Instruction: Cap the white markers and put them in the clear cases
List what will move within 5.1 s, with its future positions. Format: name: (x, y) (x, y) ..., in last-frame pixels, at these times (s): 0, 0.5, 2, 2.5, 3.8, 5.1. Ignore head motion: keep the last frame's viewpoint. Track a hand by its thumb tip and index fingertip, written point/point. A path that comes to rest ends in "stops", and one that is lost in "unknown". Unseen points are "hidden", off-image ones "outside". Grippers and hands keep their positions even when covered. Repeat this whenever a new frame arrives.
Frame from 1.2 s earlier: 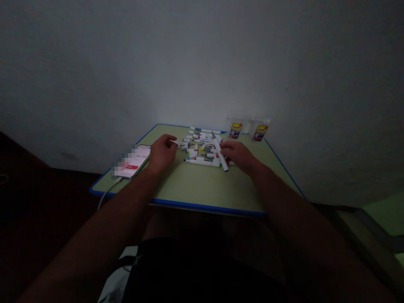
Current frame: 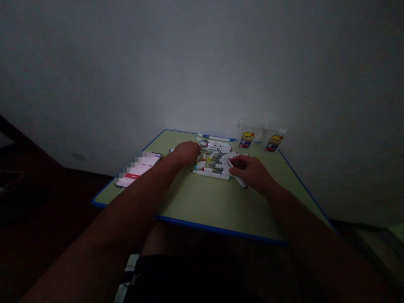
white marker with purple end: (237, 173) (228, 169) (231, 159) (230, 159) (230, 152) (228, 144)
white cap for purple marker: hidden (208, 150) (205, 140) (209, 143) (209, 149) (204, 144)
left hand: (195, 158)/(197, 159) (211, 152)/(211, 148) (205, 138)/(201, 133) (211, 143)/(205, 137) (216, 154)/(213, 148) (212, 146)/(208, 142)
right hand: (229, 171)/(228, 164) (227, 166)/(224, 157) (225, 165)/(224, 157) (226, 164)/(226, 157) (233, 155)/(239, 150) (240, 146)/(243, 141)

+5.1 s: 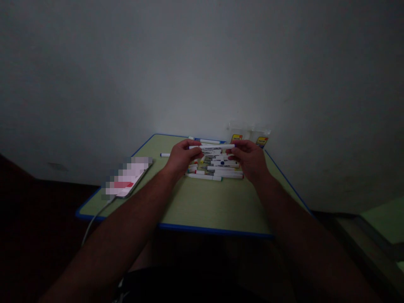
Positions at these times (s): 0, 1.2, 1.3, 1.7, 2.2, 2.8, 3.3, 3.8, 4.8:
white marker with purple end: (218, 146) (215, 147) (215, 149) (211, 153) (210, 147) (213, 154) (212, 151) (208, 149) (207, 148)
white cap for purple marker: (195, 147) (195, 149) (196, 150) (198, 151) (227, 153) (224, 158) (224, 157) (226, 150) (226, 150)
left hand: (202, 149)/(199, 145) (200, 152)/(199, 146) (200, 153)/(200, 147) (202, 156)/(204, 151) (204, 149)/(197, 143) (213, 159)/(210, 151) (208, 153)/(205, 146) (200, 149)/(197, 145) (205, 151)/(198, 144)
right hand: (229, 148)/(232, 143) (225, 152)/(231, 145) (224, 153)/(229, 147) (217, 161)/(221, 152) (224, 155)/(224, 152) (222, 160)/(220, 156) (223, 159)/(221, 156) (227, 151)/(227, 149) (227, 151)/(227, 149)

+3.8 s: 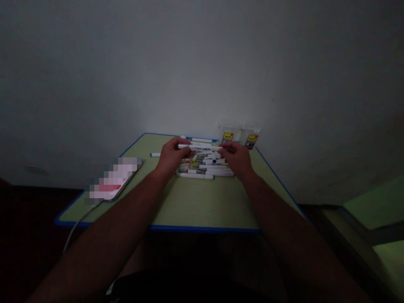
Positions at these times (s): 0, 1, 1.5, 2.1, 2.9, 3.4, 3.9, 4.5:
white marker with purple end: (199, 147) (199, 147) (192, 145) (207, 154) (217, 142) (265, 119) (266, 118) (250, 130)
white cap for purple marker: (218, 148) (218, 149) (205, 159) (215, 147) (233, 140) (278, 122) hidden hidden
left hand: (192, 148)/(188, 144) (196, 150)/(189, 142) (196, 144)/(192, 148) (204, 158)/(203, 155) (196, 152)/(195, 148) (196, 156)/(196, 156) (197, 157)/(197, 157) (198, 156)/(198, 159)
right hand: (219, 149)/(219, 147) (218, 149)/(219, 147) (208, 158)/(209, 162) (216, 146)/(217, 146) (235, 137)/(236, 137) (282, 121)/(284, 121) (280, 112)/(279, 111) (252, 120)/(257, 121)

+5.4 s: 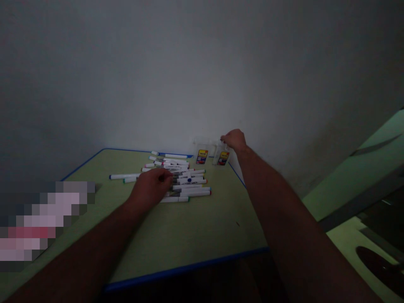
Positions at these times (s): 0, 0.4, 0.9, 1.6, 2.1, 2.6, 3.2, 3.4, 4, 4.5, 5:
white marker with green end: (174, 199) (174, 199) (174, 199) (174, 199) (165, 201) (166, 202) (170, 200) (177, 188) (204, 169) (204, 174) (203, 175)
left hand: (170, 178)/(172, 179) (169, 178)/(171, 179) (155, 169)/(157, 167) (150, 170)/(152, 168) (146, 170)/(148, 167) (145, 169)/(146, 167) stops
right hand: (222, 138)/(225, 140) (220, 136)/(218, 138) (202, 165)/(200, 166) (200, 173)/(196, 171) (183, 198)/(180, 196) (180, 207)/(177, 201) (183, 206)/(177, 203) (188, 197)/(184, 194) (203, 173)/(205, 176) (200, 169)/(200, 171) (198, 169)/(197, 169)

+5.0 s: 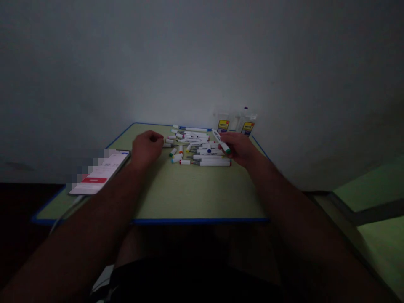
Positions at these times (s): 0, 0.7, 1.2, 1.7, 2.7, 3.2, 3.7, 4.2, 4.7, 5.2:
white marker with green end: (222, 143) (218, 144) (217, 146) (217, 146) (215, 148) (210, 141) (206, 144) (203, 148) (203, 148) (205, 145)
white cap with green end: (173, 152) (170, 154) (167, 155) (169, 145) (175, 145) (172, 141) (172, 140) (175, 142) (176, 142) (172, 138)
left hand: (161, 141)/(162, 140) (163, 157)/(174, 153) (162, 160)/(171, 155) (171, 149)/(171, 146) (179, 150)/(175, 145) (176, 144)/(172, 140) (178, 146)/(173, 140) (179, 148)/(176, 141) (180, 148)/(177, 142) (176, 143)/(173, 139)
right hand: (217, 138)/(216, 139) (215, 143)/(209, 138) (215, 144)/(209, 139) (214, 145)/(209, 139) (211, 145)/(207, 140) (209, 147)/(211, 147) (209, 149)/(211, 147) (208, 154)/(208, 150) (208, 152)/(209, 151) (210, 149)/(212, 150)

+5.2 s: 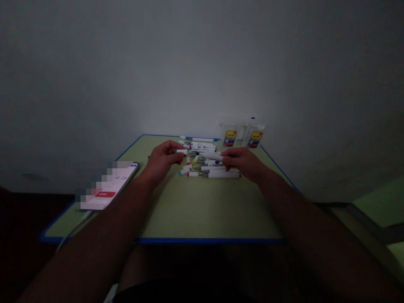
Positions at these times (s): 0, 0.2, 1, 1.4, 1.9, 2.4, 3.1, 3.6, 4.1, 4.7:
white marker with green end: (214, 157) (213, 158) (214, 159) (212, 160) (209, 162) (208, 161) (209, 153) stops
white cap with green end: (182, 151) (182, 152) (184, 154) (187, 156) (189, 158) (189, 158) (187, 155) (187, 157) (185, 158) hidden
left hand: (185, 156)/(182, 151) (186, 156)/(183, 151) (188, 159)/(185, 152) (190, 161)/(187, 154) (192, 163)/(190, 156) (192, 164)/(190, 156) (192, 159)/(188, 155) (189, 161)/(189, 157) (188, 162)/(189, 157) (195, 164)/(201, 157)
right hand: (220, 161)/(221, 162) (220, 162)/(219, 161) (219, 166)/(219, 158) (218, 166)/(217, 160) (215, 167)/(215, 162) (214, 164)/(220, 162) (220, 156)/(224, 148) (218, 157)/(220, 150) (215, 161)/(214, 151) (215, 161)/(215, 152)

